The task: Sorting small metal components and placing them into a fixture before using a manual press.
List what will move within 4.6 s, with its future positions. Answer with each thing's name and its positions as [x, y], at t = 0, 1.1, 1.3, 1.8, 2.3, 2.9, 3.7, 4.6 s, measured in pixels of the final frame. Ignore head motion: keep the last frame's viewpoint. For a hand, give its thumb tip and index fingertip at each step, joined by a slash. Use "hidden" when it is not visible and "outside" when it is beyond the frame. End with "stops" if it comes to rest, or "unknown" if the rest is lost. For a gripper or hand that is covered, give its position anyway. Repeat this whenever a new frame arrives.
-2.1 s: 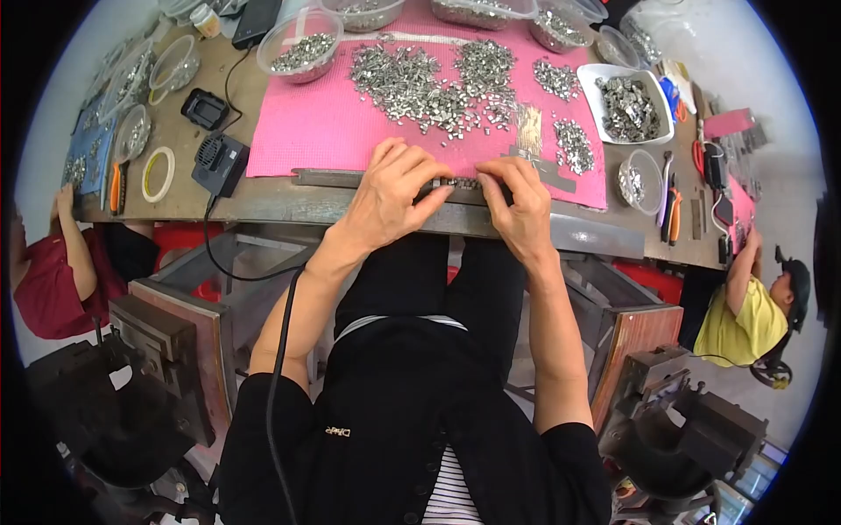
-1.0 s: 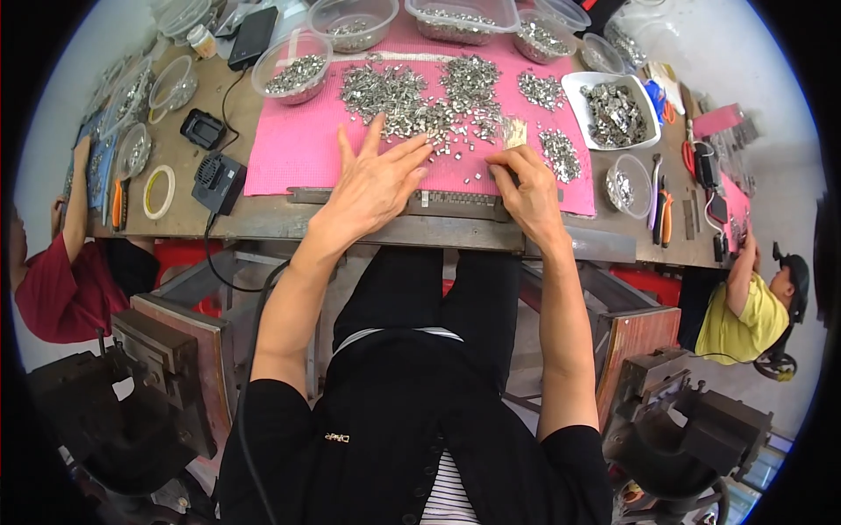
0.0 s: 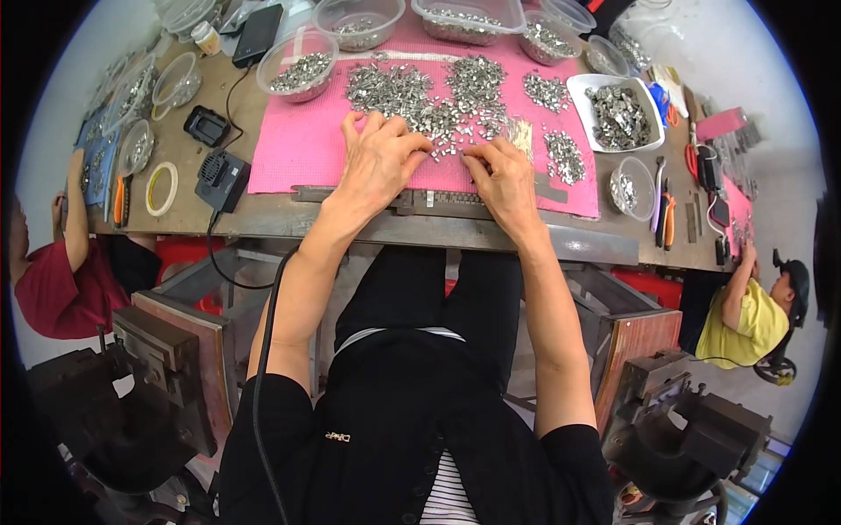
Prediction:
left hand: [423, 153]/[425, 145] [427, 157]/[428, 150] [428, 157]/[429, 151] [449, 196]/[449, 186] [454, 202]/[454, 190] [409, 152]/[407, 142] [405, 152]/[403, 146] [415, 145]/[414, 142]
right hand: [465, 159]/[469, 154] [467, 158]/[467, 148] [466, 159]/[465, 149] [477, 189]/[482, 182] [474, 203]/[479, 193] [490, 161]/[489, 152] [478, 153]/[473, 138] [480, 153]/[486, 148]

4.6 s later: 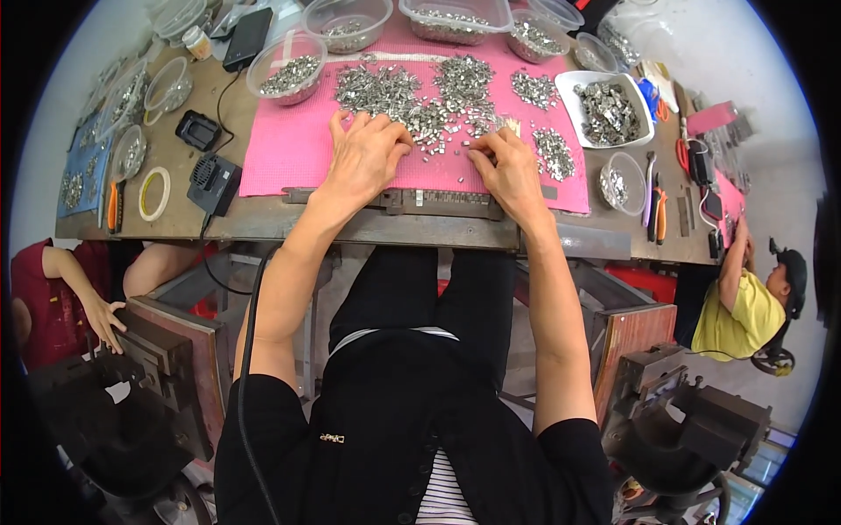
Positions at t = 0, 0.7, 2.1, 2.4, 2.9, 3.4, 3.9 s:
long flat metal strip: [307, 196] [307, 196] [307, 196] [340, 197] [422, 236] [483, 212] [435, 204]
left hand: [405, 145]/[403, 142] [399, 150]/[398, 146] [441, 188]/[447, 178] [333, 209]/[322, 181] [436, 247]/[446, 212] [457, 218]/[466, 193] [447, 191]/[448, 164]
right hand: [469, 152]/[475, 147] [466, 155]/[470, 150] [486, 201]/[486, 192] [495, 193]/[493, 187] [506, 193]/[511, 180] [505, 221]/[506, 218] [537, 105]/[539, 89]

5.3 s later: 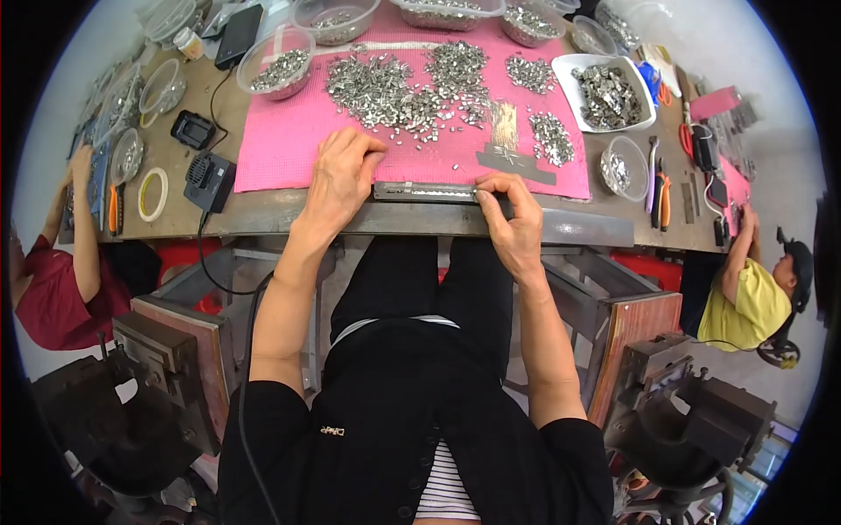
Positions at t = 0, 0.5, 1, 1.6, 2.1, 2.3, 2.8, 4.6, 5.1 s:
left hand: [375, 154]/[380, 148] [375, 146]/[375, 141] [382, 153]/[379, 148] [392, 165]/[391, 160] [415, 189]/[414, 181] [417, 191]/[416, 184] [412, 185]/[412, 177] [357, 90]/[359, 79] [351, 95]/[354, 86]
right hand: [480, 192]/[485, 187] [482, 191]/[486, 187] [475, 161]/[475, 155] [376, 82]/[381, 79] [438, 162]/[441, 154] [439, 164]/[444, 154] [438, 160]/[447, 153] [435, 121]/[435, 115] [431, 194]/[434, 187]

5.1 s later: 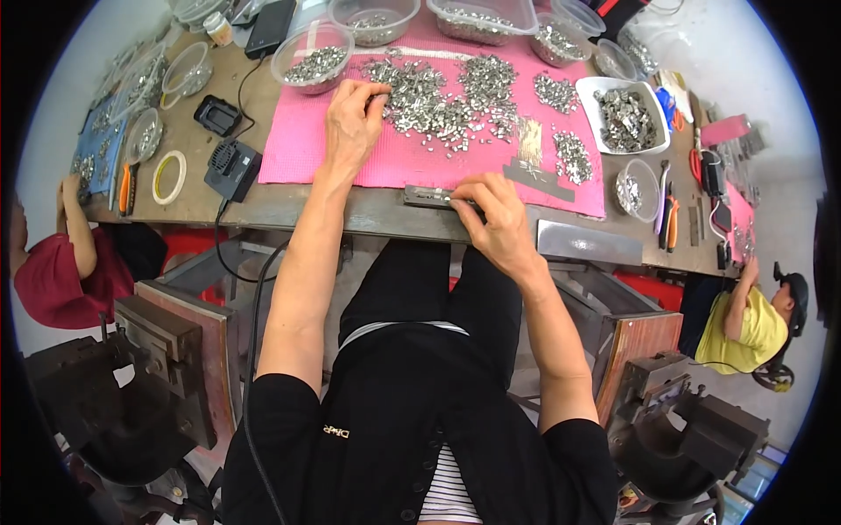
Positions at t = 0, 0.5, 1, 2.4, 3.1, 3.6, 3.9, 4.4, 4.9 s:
left hand: [382, 96]/[385, 87] [375, 91]/[378, 84] [372, 87]/[373, 80] [413, 161]/[412, 155] [449, 194]/[447, 187] [430, 182]/[430, 160] [369, 112]/[359, 96] [369, 113]/[368, 105] [393, 135]/[395, 125]
right hand: [456, 201]/[460, 194] [506, 198]/[507, 196] [500, 202]/[504, 197] [425, 83]/[431, 81] [466, 171]/[463, 161] [468, 177]/[472, 170] [466, 180]/[472, 173] [466, 200]/[470, 193] [454, 97]/[452, 81]

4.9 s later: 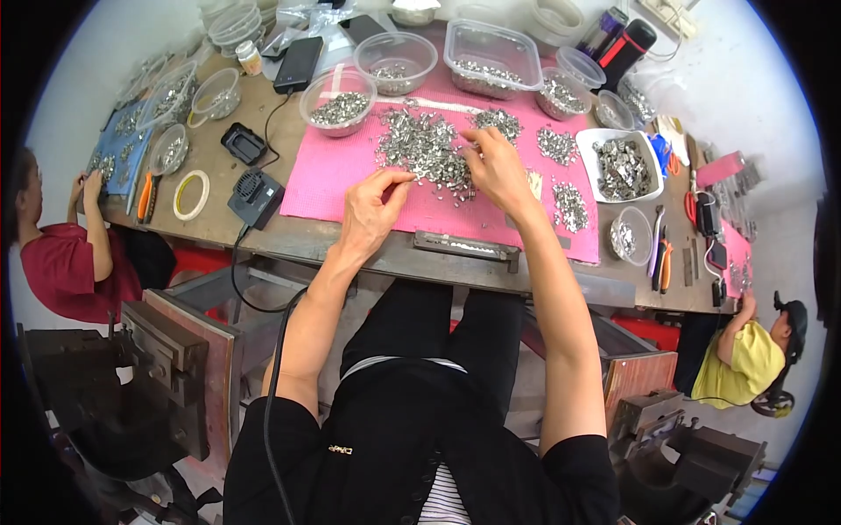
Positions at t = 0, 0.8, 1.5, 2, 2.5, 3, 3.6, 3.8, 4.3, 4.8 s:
left hand: [406, 184]/[409, 175] [399, 195]/[401, 186] [452, 235]/[454, 229] [460, 244]/[461, 236] [462, 254]/[467, 239] [457, 246]/[461, 223] [395, 153]/[394, 142] [393, 148]/[392, 143] [394, 151]/[389, 146] [403, 210]/[403, 205]
right hand: [462, 151]/[462, 136] [468, 172]/[468, 165] [477, 248]/[481, 242] [477, 252]/[479, 240] [506, 252]/[511, 238] [504, 262]/[503, 246] [424, 145]/[430, 128] [424, 139]/[426, 135] [457, 152]/[457, 144] [505, 223]/[508, 218]

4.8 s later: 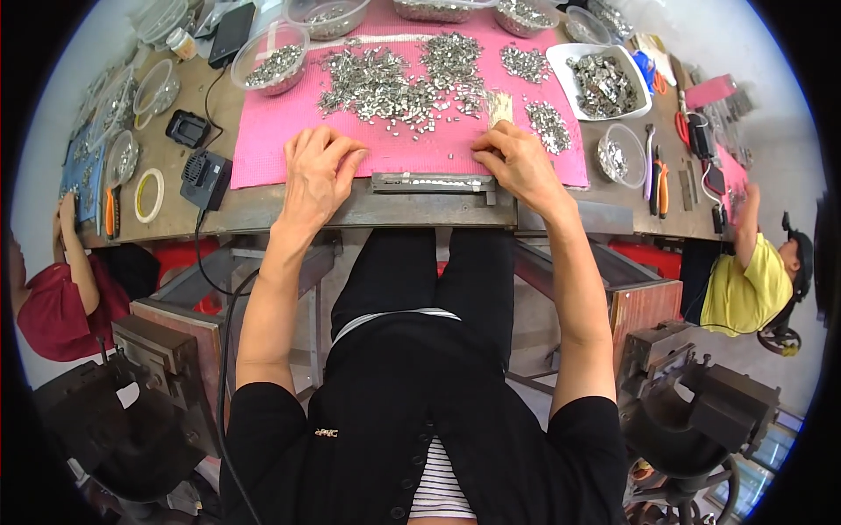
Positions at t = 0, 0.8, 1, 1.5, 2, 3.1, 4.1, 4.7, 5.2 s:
left hand: [360, 155]/[358, 149] [433, 178]/[435, 171] [435, 180]/[436, 172] [433, 193]/[438, 166] [434, 189]/[435, 159] [451, 58]/[448, 29] [450, 46]/[455, 37] [449, 130]/[446, 121] [448, 156]/[442, 150]
right hand: [477, 151]/[480, 146] [483, 147]/[487, 140] [484, 144]/[487, 139] [459, 180]/[464, 174] [456, 178]/[462, 171] [483, 65]/[486, 50] [473, 92]/[473, 89] [470, 141]/[470, 134] [470, 150]/[477, 144]

